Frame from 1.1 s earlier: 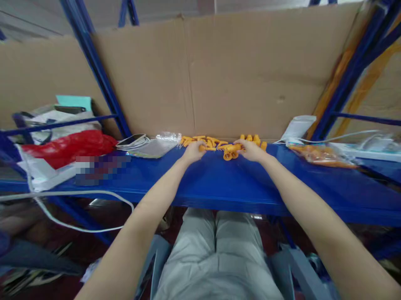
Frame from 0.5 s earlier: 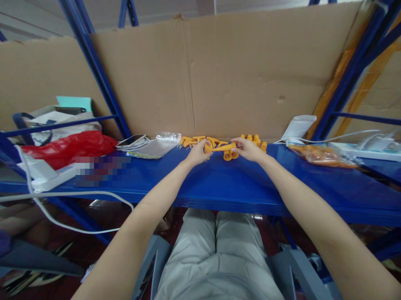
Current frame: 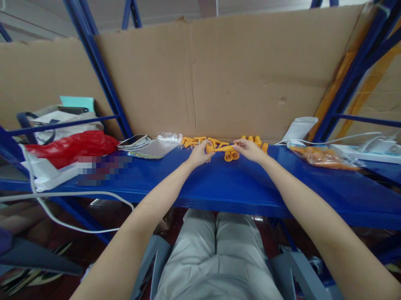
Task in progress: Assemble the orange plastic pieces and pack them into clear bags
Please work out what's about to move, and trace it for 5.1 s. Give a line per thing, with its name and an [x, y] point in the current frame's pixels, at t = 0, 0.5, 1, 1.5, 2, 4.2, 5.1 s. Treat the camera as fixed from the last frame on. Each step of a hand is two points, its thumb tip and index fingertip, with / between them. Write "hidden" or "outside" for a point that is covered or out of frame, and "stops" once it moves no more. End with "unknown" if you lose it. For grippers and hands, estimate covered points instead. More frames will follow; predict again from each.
right hand: [230, 145]/[229, 145] [228, 149]/[230, 148] [231, 140]/[233, 156] [228, 146]/[230, 149] [229, 143]/[232, 154] unknown

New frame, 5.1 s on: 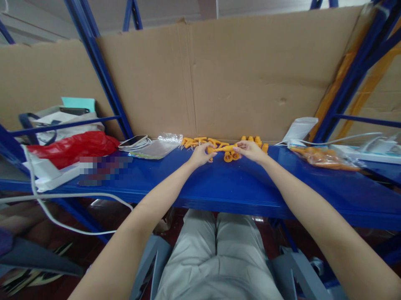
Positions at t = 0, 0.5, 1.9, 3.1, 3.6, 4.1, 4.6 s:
orange T-handle corkscrew: [212, 150] [213, 150] [214, 150] [213, 150] [207, 149] [211, 147] [224, 146]
orange flared plastic sleeve: [229, 148] [231, 149] [232, 149] [230, 149] [222, 151] [219, 155] [221, 156]
left hand: [216, 154]/[215, 149] [216, 153]/[216, 149] [216, 152]/[217, 148] [215, 153]/[216, 149] [208, 152]/[209, 148] [207, 149]/[212, 149] [217, 150]/[224, 150]
right hand: [229, 148]/[233, 149] [231, 141]/[235, 155] [233, 140]/[236, 153] [231, 140]/[230, 153] [233, 146]/[234, 152] [236, 155]/[232, 153] [235, 156]/[230, 154]

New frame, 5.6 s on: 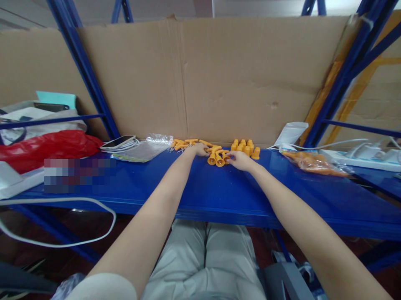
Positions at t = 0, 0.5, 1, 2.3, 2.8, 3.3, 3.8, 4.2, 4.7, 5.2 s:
orange T-handle corkscrew: hidden hidden hidden hidden [175, 169] [174, 168] [176, 162] [176, 162] [176, 162] [181, 164]
right hand: [227, 160]/[222, 159] [227, 160]/[222, 157] [226, 159]/[221, 157] [214, 167]/[208, 157] [214, 167]/[208, 156] [220, 165]/[218, 155] [219, 163]/[218, 157] [219, 162]/[218, 157] [221, 162]/[219, 154] [223, 160]/[220, 157]

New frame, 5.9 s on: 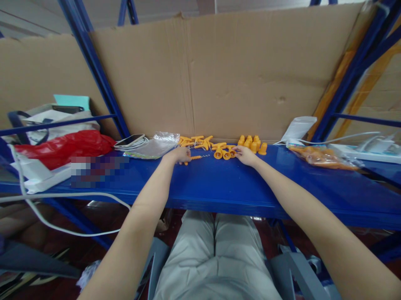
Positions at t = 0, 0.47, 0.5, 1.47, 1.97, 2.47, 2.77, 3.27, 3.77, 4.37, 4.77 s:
orange T-handle corkscrew: [191, 158] [195, 153] [195, 153] [199, 150] [200, 149] [200, 148] [201, 149] [204, 150] [206, 150] stops
orange flared plastic sleeve: [254, 148] [249, 143] [249, 143] [246, 151] [245, 153] [245, 148] [242, 146] [235, 150] [233, 150] [229, 150] [228, 149]
left hand: [189, 162]/[190, 161] [195, 158]/[197, 150] [196, 157]/[198, 150] [200, 153]/[200, 146] [200, 152]/[201, 146] [201, 152]/[201, 146] [202, 153]/[203, 147] [203, 155]/[205, 149] [204, 154]/[206, 149] [208, 155]/[209, 150] [208, 155]/[209, 150]
right hand: [235, 154]/[228, 150] [250, 144]/[245, 138] [250, 146]/[245, 138] [245, 147]/[245, 146] [240, 157]/[244, 152] [243, 152]/[243, 145] [241, 150]/[238, 144] [237, 152]/[229, 148] [234, 152]/[226, 146] [231, 153]/[224, 142] [230, 151]/[227, 145]

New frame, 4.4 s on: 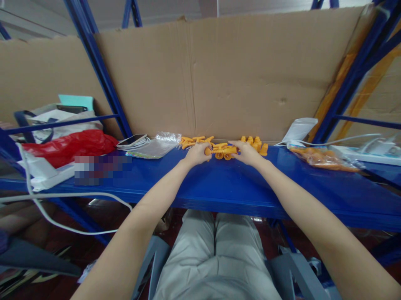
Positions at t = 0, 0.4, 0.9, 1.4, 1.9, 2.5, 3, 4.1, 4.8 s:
right hand: [232, 153]/[225, 142] [231, 151]/[229, 145] [230, 148]/[231, 147] [231, 140]/[232, 154] [230, 142]/[232, 155] [231, 143]/[231, 155] [228, 149]/[230, 150] [231, 141]/[230, 156] [226, 156]/[227, 151]

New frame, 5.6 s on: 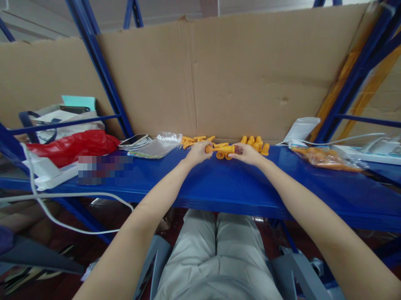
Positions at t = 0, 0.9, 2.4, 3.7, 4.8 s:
orange T-handle corkscrew: [211, 149] [207, 147] [226, 144] [222, 145] [222, 145]
orange flared plastic sleeve: [229, 149] [219, 151] [230, 151] [222, 155] [222, 155]
left hand: [209, 152]/[212, 148] [202, 149]/[208, 146] [225, 145]/[231, 145] [200, 148]/[208, 147] [212, 145]/[214, 145]
right hand: [227, 155]/[227, 148] [233, 155]/[229, 149] [236, 155]/[228, 150] [231, 157]/[230, 151] [231, 157]/[230, 155]

